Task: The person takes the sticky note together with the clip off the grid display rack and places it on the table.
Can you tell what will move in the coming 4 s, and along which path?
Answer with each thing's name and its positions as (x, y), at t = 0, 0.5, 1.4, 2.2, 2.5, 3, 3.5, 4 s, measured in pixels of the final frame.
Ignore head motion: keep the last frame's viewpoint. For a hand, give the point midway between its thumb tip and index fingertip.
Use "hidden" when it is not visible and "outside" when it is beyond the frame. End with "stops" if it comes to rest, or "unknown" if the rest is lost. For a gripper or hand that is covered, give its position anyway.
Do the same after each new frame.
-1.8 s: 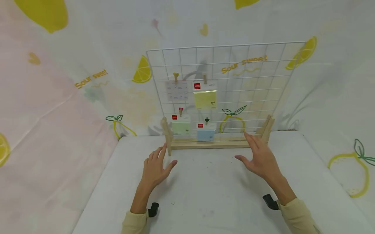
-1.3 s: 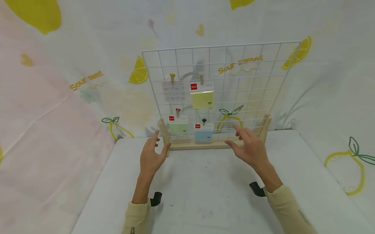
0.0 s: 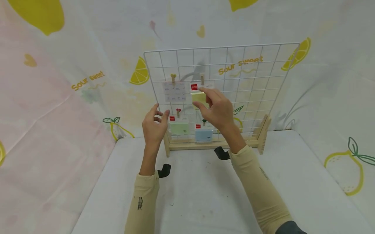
left hand: (160, 107) (160, 101) (160, 98) (164, 97) stops
right hand: (192, 96) (183, 89) (171, 77) stops

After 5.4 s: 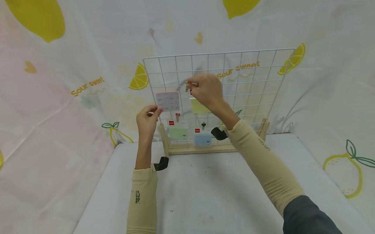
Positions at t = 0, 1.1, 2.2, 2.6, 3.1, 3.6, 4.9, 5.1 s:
pink patterned sticky note pad: (168, 101) (162, 111) (158, 120) (159, 123) (158, 128) (153, 136) (154, 151) (154, 153)
wooden clip with yellow ornament: (187, 87) (209, 101) (227, 115) (230, 119) (236, 126) (239, 134) (253, 145) (255, 147)
left hand: (157, 107) (151, 117) (148, 127) (148, 130) (147, 135) (143, 143) (142, 157) (142, 159)
right hand: (184, 84) (207, 99) (223, 114) (229, 119) (234, 126) (238, 133) (251, 145) (253, 147)

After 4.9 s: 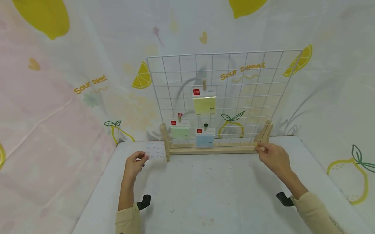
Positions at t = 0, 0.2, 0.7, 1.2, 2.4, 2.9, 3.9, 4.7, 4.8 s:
pink patterned sticky note pad: (155, 151) (155, 152) (155, 156) (155, 157) (154, 162) (153, 164) (157, 166) stops
wooden clip with yellow ornament: (257, 147) (258, 149) (262, 155) (266, 160) (270, 167) stops
left hand: (144, 157) (144, 158) (144, 162) (144, 164) (142, 170) (143, 172) (144, 166) (150, 151) (151, 150)
right hand: (254, 147) (256, 149) (261, 154) (265, 160) (271, 166) (272, 168) (267, 158) (258, 146) (257, 145)

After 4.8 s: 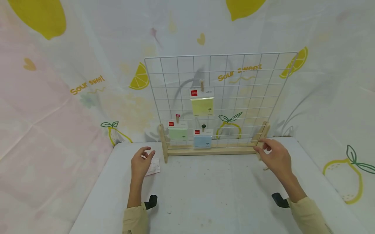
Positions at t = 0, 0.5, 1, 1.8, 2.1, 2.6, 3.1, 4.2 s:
left hand: (149, 151) (154, 147) (157, 143) (162, 134) (163, 131) (167, 128) (170, 124) (183, 117)
right hand: (254, 145) (250, 140) (245, 133) (236, 125) (232, 122) (230, 119) (226, 112) (210, 93)

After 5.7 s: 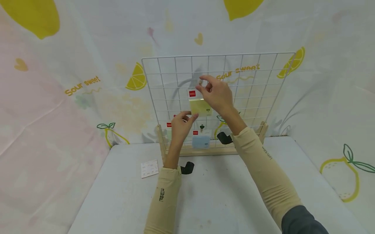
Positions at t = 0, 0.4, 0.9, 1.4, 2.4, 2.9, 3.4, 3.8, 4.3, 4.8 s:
yellow sticky note pack: (200, 103) (201, 104) (200, 104) (201, 104) (201, 105) (199, 107) (193, 113) (189, 118) (179, 123) (174, 128)
plain wooden clip: (200, 84) (200, 84) (201, 84) (201, 84) (204, 85) (208, 87) (217, 91) (225, 100) (233, 108) (241, 114)
left hand: (192, 114) (192, 115) (193, 115) (194, 117) (194, 118) (192, 121) (187, 126) (182, 130) (173, 135) (167, 139)
right hand: (195, 82) (196, 82) (196, 81) (196, 81) (201, 79) (206, 82) (215, 87) (224, 97) (231, 103) (239, 109)

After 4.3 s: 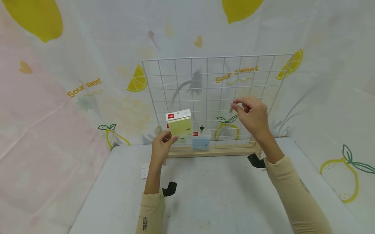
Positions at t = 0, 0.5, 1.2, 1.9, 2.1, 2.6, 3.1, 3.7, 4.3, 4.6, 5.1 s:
yellow sticky note pack: (179, 124) (174, 129) (161, 136) (146, 143) (145, 146) (141, 152) (137, 157) (138, 161) (139, 165) (139, 166) (138, 168)
plain wooden clip: (231, 109) (240, 115) (247, 124) (256, 132) (258, 134) (262, 140) (265, 147) (268, 156) (269, 163) (269, 165) (270, 167)
left hand: (173, 135) (168, 140) (154, 147) (140, 155) (138, 157) (132, 163) (129, 169) (129, 172) (129, 175) stops
right hand: (230, 104) (238, 110) (246, 120) (255, 130) (256, 132) (260, 138) (263, 145) (267, 152) (268, 161) (269, 162) (270, 165)

